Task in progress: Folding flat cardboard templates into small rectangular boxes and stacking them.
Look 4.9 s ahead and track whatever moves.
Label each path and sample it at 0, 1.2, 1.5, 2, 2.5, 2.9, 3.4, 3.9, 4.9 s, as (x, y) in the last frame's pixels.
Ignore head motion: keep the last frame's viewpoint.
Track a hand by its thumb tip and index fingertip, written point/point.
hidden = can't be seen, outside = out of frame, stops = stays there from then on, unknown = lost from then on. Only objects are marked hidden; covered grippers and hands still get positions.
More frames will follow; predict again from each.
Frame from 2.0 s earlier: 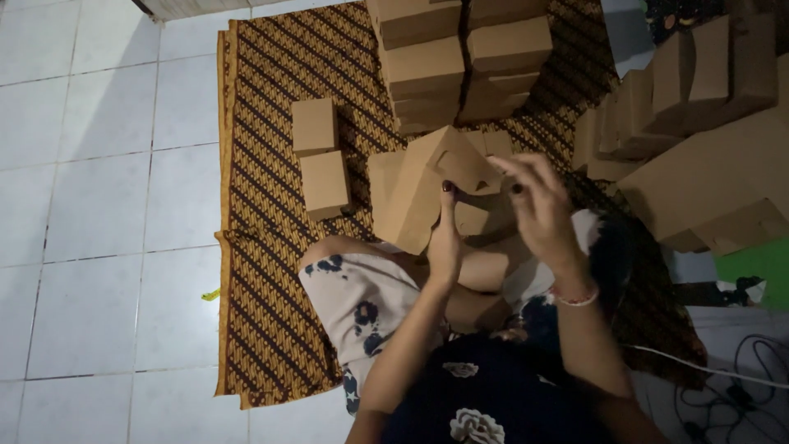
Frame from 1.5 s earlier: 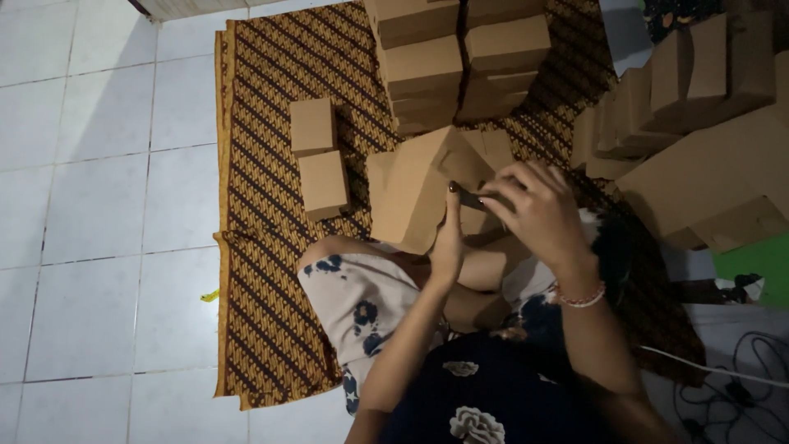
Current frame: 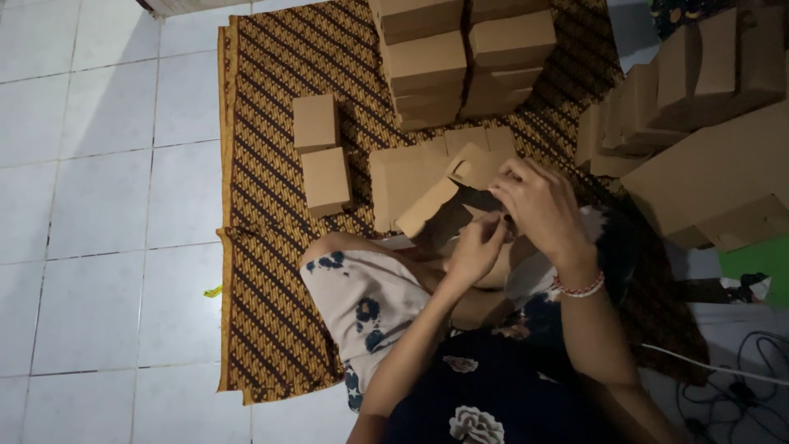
brown cardboard box: (459, 203) (460, 211) (460, 209) (457, 206) (456, 203) (457, 205) (460, 202) (454, 205) (431, 204)
left hand: (507, 222)/(511, 228) (488, 180)/(488, 187) (483, 180)/(485, 191) (479, 184)/(488, 186) (464, 175)/(470, 194) (449, 178)/(464, 192) (456, 171)/(446, 187) (453, 159)/(446, 183) (440, 194)/(455, 190)
right hand: (488, 187)/(499, 182) (494, 184)/(498, 183) (494, 179)/(499, 180) (498, 180)/(503, 180) (491, 197)/(498, 189) (492, 200)/(499, 194) (494, 185)/(504, 189) (490, 190)/(498, 200) (471, 225)/(465, 181)

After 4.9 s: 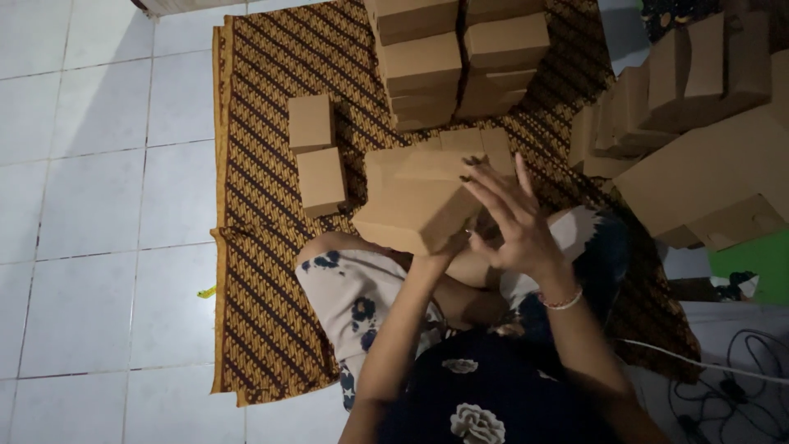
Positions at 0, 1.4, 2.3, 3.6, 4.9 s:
brown cardboard box: (428, 205) (475, 164) (469, 170) (434, 193) (453, 182)
left hand: (436, 195)/(451, 191) (366, 210)/(353, 172) (384, 207)/(411, 194) (389, 201)/(409, 183) (357, 207)/(364, 177)
right hand: (468, 226)/(461, 182) (590, 154)/(583, 132) (556, 166)/(574, 129) (491, 211)/(483, 198) (489, 213)/(496, 203)

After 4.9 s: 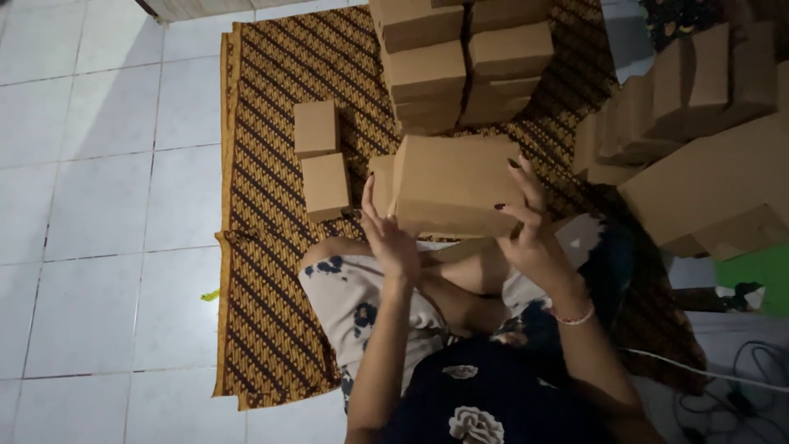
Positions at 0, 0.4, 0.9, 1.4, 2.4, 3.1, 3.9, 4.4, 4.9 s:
brown cardboard box: (456, 185) (451, 202) (464, 204) (488, 58) (459, 50) stops
left hand: (360, 209)/(368, 178) (408, 208)/(387, 175) (439, 227)/(406, 187) (371, 254)/(367, 228) (377, 246)/(373, 232) stops
right hand: (493, 215)/(500, 206) (487, 233)/(485, 222) (508, 209)/(513, 185) (521, 73)/(526, 45) (491, 54)/(495, 32) (488, 45)/(493, 28) (489, 41)/(495, 25) (493, 47)/(499, 28) (491, 51)/(505, 27)

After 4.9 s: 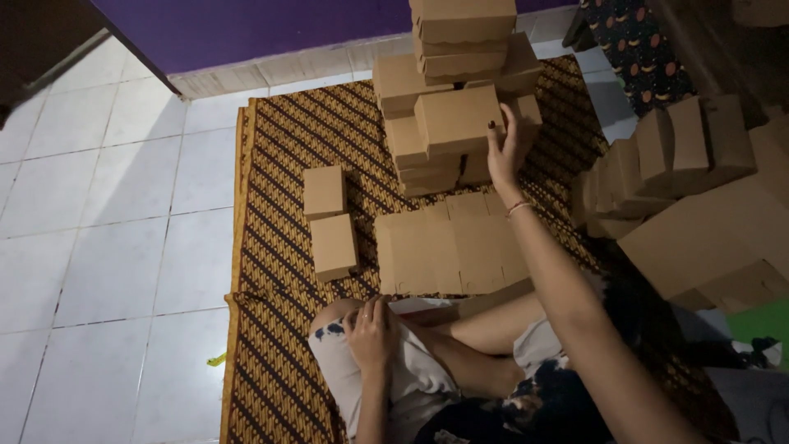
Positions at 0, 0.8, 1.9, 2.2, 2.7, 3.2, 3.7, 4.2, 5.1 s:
brown cardboard box template: (450, 245) (450, 245) (450, 244) (450, 245) (453, 245) (449, 243) (450, 241) (442, 237) (441, 287)
left hand: (387, 311)/(385, 297) (385, 312)/(379, 300) (385, 310)/(379, 299) (387, 313)/(381, 300) (385, 310)/(382, 298) (385, 309)/(382, 298) (385, 311)/(381, 298) (387, 313)/(380, 300) (427, 315)/(388, 287)
right hand: (489, 126)/(501, 105) (509, 227)/(526, 216) (509, 243)/(523, 243) (509, 238)/(518, 235) (514, 237)/(520, 236) (512, 239)/(515, 241) (501, 228)/(508, 213) (500, 226)/(511, 215) (451, 341)/(435, 313)

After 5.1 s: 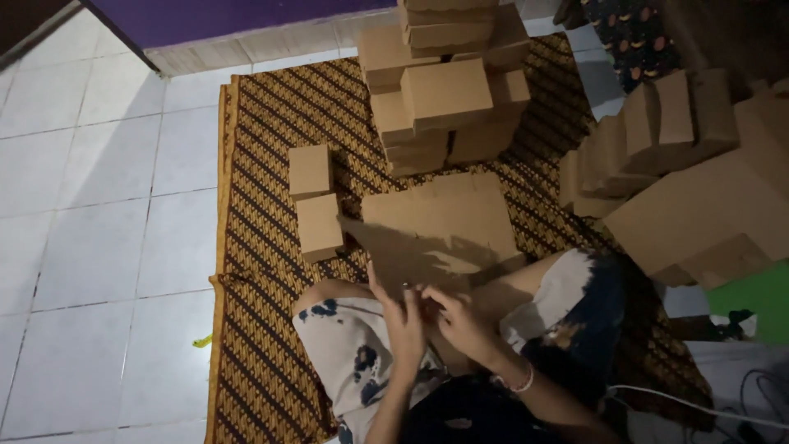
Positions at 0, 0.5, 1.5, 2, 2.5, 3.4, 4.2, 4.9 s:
brown cardboard box template: (419, 259) (429, 278) (449, 281) (454, 287) (433, 259) (429, 269) (428, 264) (427, 258)
left hand: (411, 292)/(373, 265) (391, 302)/(405, 287) (435, 314)/(447, 287) (437, 290)/(414, 279) (454, 301)/(453, 292) (470, 301)/(465, 293) (463, 298)/(457, 289) (462, 297)/(451, 285)
right hand: (435, 316)/(419, 290) (466, 279)/(457, 257) (495, 265)/(493, 256) (505, 256)/(517, 254) (496, 274)/(509, 274) (479, 279)/(488, 275) (472, 282)/(484, 278) (470, 287)/(478, 279)

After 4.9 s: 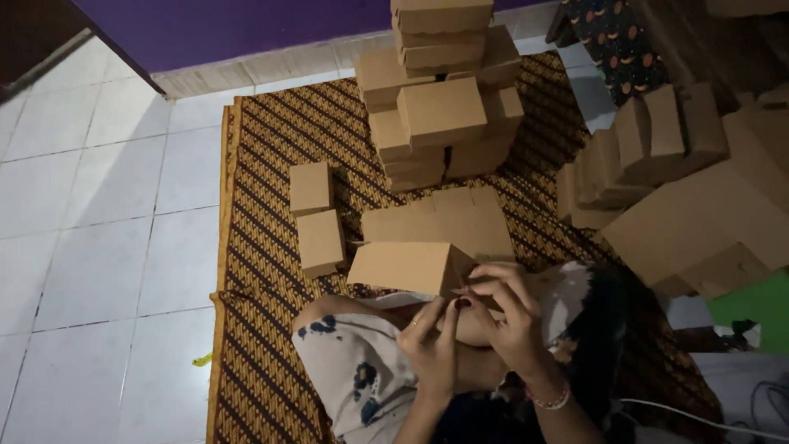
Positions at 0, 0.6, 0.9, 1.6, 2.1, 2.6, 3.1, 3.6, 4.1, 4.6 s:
brown cardboard box template: (423, 271) (425, 265) (430, 270) (454, 268) (434, 240) (451, 219) (447, 237) (440, 260) (432, 233) (428, 233)
left hand: (457, 310)/(447, 298) (462, 312)/(448, 275) (469, 319)/(448, 279) (382, 299)/(398, 278) (474, 287)/(463, 285) (466, 287)/(470, 294) (473, 293)/(473, 267) (471, 267)/(468, 264) (466, 237)/(466, 238) (468, 233)/(470, 224)
right hand: (465, 300)/(473, 292) (468, 292)/(471, 284) (458, 303)/(464, 280) (531, 270)/(542, 263) (519, 261)/(529, 234) (457, 280)/(457, 267) (489, 258)/(480, 257) (493, 243)/(490, 244) (487, 232)/(487, 230) (492, 224)/(491, 225)

